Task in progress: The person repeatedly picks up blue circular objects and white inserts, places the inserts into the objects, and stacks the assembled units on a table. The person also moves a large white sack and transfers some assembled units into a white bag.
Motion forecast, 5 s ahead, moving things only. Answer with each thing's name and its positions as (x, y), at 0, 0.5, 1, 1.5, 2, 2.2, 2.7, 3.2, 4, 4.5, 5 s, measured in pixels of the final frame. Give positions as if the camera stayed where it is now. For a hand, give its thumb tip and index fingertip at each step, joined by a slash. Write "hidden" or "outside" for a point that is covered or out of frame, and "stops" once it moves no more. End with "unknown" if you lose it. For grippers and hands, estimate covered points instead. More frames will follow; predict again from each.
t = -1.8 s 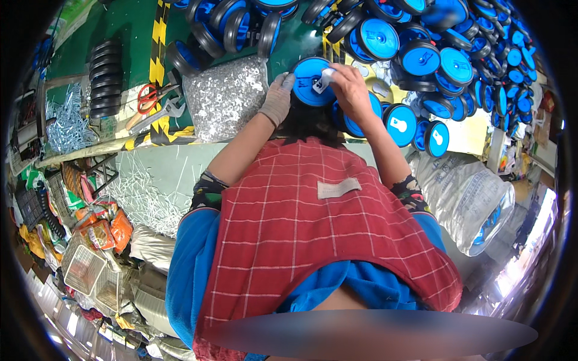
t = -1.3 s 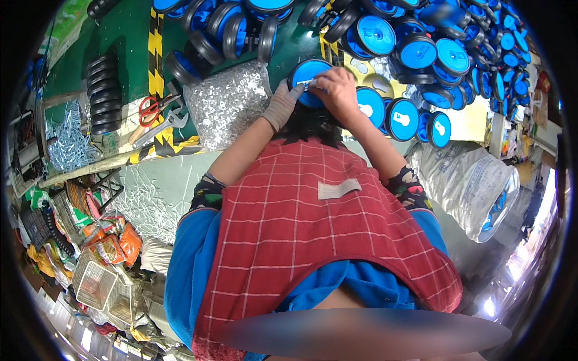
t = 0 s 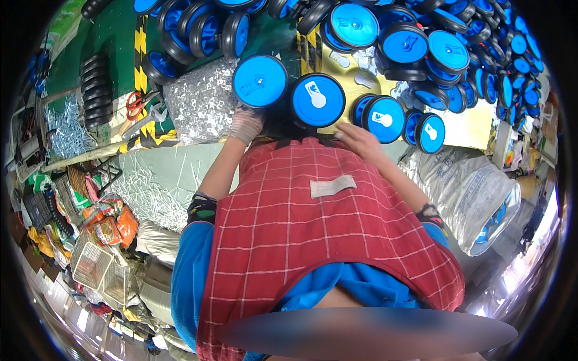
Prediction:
blue double wheel assembly: (260, 83) (279, 87) (280, 86) (274, 89) (284, 115) stops
blue double wheel assembly: (219, 35) (219, 35) (219, 35) (219, 35) (219, 35) (219, 35) (282, 57) (287, 61) (281, 63) (278, 55) (281, 53)
white plastic insert: hidden hidden (286, 78) (268, 88) (280, 114) stops
white plastic insert: hidden hidden hidden hidden hidden hidden (294, 57) (296, 61) (277, 63) hidden hidden
left hand: (258, 113)/(260, 106) (261, 119)/(260, 110) (259, 75)/(262, 73) (268, 86)/(266, 80) (272, 109)/(264, 94) (253, 55)/(227, 39) (267, 86)/(266, 65) (294, 36)/(289, 29) (271, 64)/(266, 55) (258, 84)/(256, 72) (274, 34)/(271, 28)
right hand: (346, 138)/(339, 128) (361, 72)/(360, 70) (302, 89)/(296, 78) (275, 92)/(279, 61) (334, 63)/(335, 60) (346, 64)/(347, 64) (302, 66)/(299, 49) (299, 72)/(301, 57) (296, 56)/(301, 42) (362, 62)/(362, 62) (295, 62)/(292, 49)

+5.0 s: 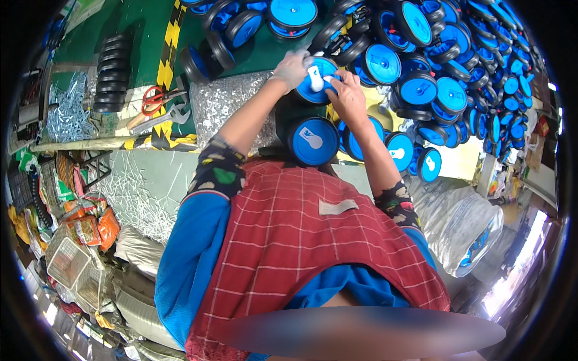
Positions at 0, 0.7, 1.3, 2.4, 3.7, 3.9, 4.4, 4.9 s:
blue double wheel assembly: (313, 141) (313, 141) (313, 141) (467, 196) hidden hidden hidden hidden
blue double wheel assembly: (363, 139) (363, 139) (363, 139) (484, 274) hidden hidden hidden hidden
blue double wheel assembly: (397, 152) (397, 152) (397, 152) (485, 254) hidden hidden hidden hidden
blue double wheel assembly: (427, 164) (427, 164) (427, 164) (427, 164) (427, 164) (430, 167) (480, 224) hidden
blue double wheel assembly: (317, 80) (311, 82) (295, 89) (473, 114) hidden hidden hidden hidden
white plastic insert: (311, 138) (311, 138) (311, 138) (468, 196) hidden hidden hidden hidden
white plastic insert: (315, 79) (308, 79) (292, 91) (471, 126) hidden hidden hidden hidden
left hand: (312, 61)/(308, 54) (300, 80)/(298, 75) (286, 97)/(285, 96) (466, 144)/(459, 122) (451, 112)/(449, 105) (335, 113)/(330, 111) (376, 131)/(370, 120) (409, 101)/(415, 83)
right hand: (330, 90)/(329, 79) (311, 87)/(317, 73) (358, 160)/(360, 159) (477, 258)/(481, 261) (447, 203)/(446, 202) (428, 170)/(422, 170) (478, 235)/(473, 233) (417, 156)/(419, 150)

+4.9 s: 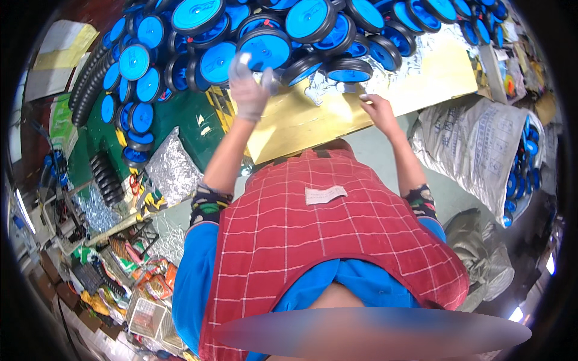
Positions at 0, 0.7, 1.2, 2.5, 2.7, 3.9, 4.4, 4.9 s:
blue double wheel assembly: (264, 51) (250, 142) (266, 127) (270, 127) (270, 127) (268, 128) (271, 130) (278, 119)
white plastic insert: hidden hidden hidden hidden hidden hidden (336, 91) (281, 121)
left hand: (271, 69)/(247, 54) (234, 139)/(231, 128) (250, 123)/(250, 120) (260, 126)/(261, 122) (258, 126)/(260, 124) (258, 134)/(262, 134) (268, 146)/(272, 137) (256, 119)/(253, 114)
right hand: (363, 105)/(362, 97) (339, 95)/(344, 84) (347, 90)/(348, 83) (263, 131)/(274, 100) (261, 130)/(270, 97) (263, 132)/(254, 106) (334, 92)/(337, 88) (290, 131)/(285, 118)

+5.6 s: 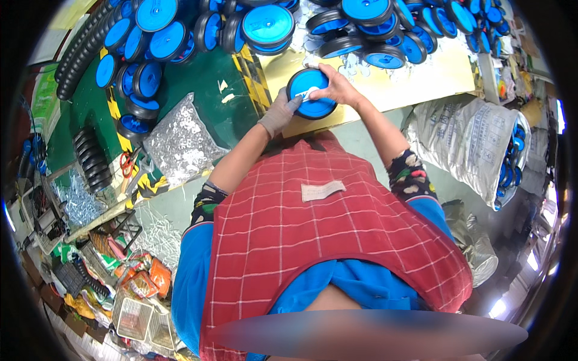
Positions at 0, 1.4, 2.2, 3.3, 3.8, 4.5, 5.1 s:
blue double wheel assembly: (334, 34) (323, 57) (319, 96) (313, 92) (308, 98) (318, 90) (316, 91)
white plastic insert: hidden (363, 72) (348, 84) (319, 108) hidden hidden hidden
white plastic insert: hidden hidden hidden hidden (346, 59) (310, 97) (309, 91)
left hand: (301, 97)/(295, 87) (323, 71)/(311, 57) (295, 89)/(299, 87) (311, 113)/(306, 100) (295, 118)/(289, 111) (291, 75)/(306, 78) (308, 93)/(299, 86)
right hand: (309, 98)/(312, 67) (369, 82)/(370, 77) (345, 93)/(350, 81) (336, 62)/(334, 61) (341, 70)/(345, 62) (319, 105)/(316, 93) (310, 95)/(318, 65)

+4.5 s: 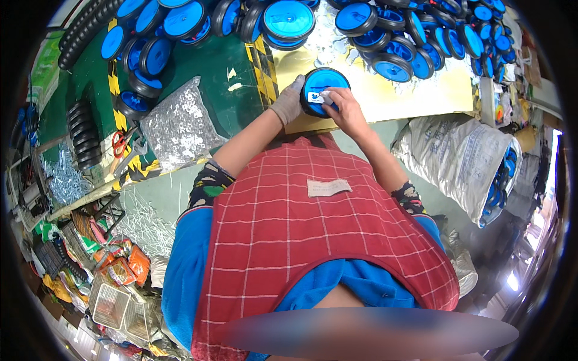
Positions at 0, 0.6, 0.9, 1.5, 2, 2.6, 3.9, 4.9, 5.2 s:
blue double wheel assembly: (325, 92) (323, 92) (358, 112) (420, 96) stops
blue double wheel assembly: (394, 62) (394, 62) (394, 62) (406, 68) (313, 102) (319, 96) stops
white plastic insert: (319, 97) (317, 91) (356, 110) (422, 93) (427, 92) stops
white plastic insert: hidden hidden hidden hidden (365, 66) (327, 94) (312, 101) hidden hidden
white plastic insert: hidden hidden hidden hidden hidden hidden hidden (360, 72) (329, 98)
left hand: (300, 74)/(314, 79) (315, 94)/(305, 86) (328, 98)/(322, 89) (395, 72)/(402, 63) (301, 98)/(299, 96) (301, 97)/(303, 93) (318, 104)/(299, 97) (317, 79)/(313, 68) (305, 83)/(301, 88)
right hand: (326, 106)/(324, 94) (316, 96)/(328, 68) (359, 112)/(363, 94) (423, 92)/(431, 94) (366, 68)/(373, 65) (331, 102)/(330, 91) (318, 108)/(317, 76) (351, 78)/(351, 75) (334, 107)/(332, 95)

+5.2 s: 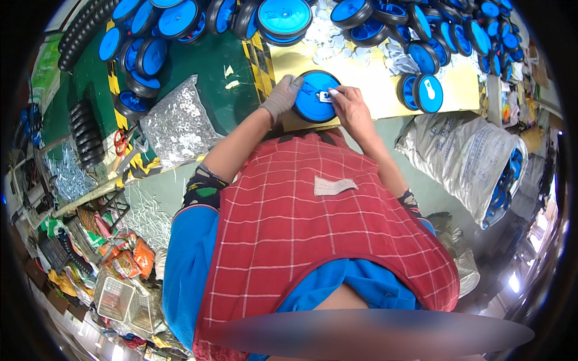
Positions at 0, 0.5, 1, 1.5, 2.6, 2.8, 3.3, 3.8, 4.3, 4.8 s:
blue double wheel assembly: (317, 97) (316, 96) (389, 89) stops
blue double wheel assembly: (284, 19) (284, 19) (280, 19) (299, 91) (301, 92) (301, 91) (303, 91) (301, 93) (296, 87) (282, 93)
white plastic insert: (327, 96) (310, 92) (355, 89) (397, 88) stops
white plastic insert: hidden hidden hidden hidden hidden (351, 91) (296, 92) (293, 91) (289, 86) hidden
left hand: (303, 80)/(300, 83) (305, 94)/(297, 88) (264, 20)/(268, 22) (286, 104)/(281, 97) (279, 82)/(286, 85) (280, 84)/(288, 84) (286, 88)/(291, 85) (285, 94)/(286, 88) (285, 88)/(282, 83) (275, 116)/(275, 106)
right hand: (333, 104)/(330, 91) (309, 99)/(325, 71) (392, 80)/(395, 65) (343, 74)/(344, 67) (343, 98)/(342, 92) (347, 91)/(349, 85) (304, 102)/(303, 92) (298, 101)/(291, 91) (291, 89)/(296, 60) (326, 85)/(328, 75)

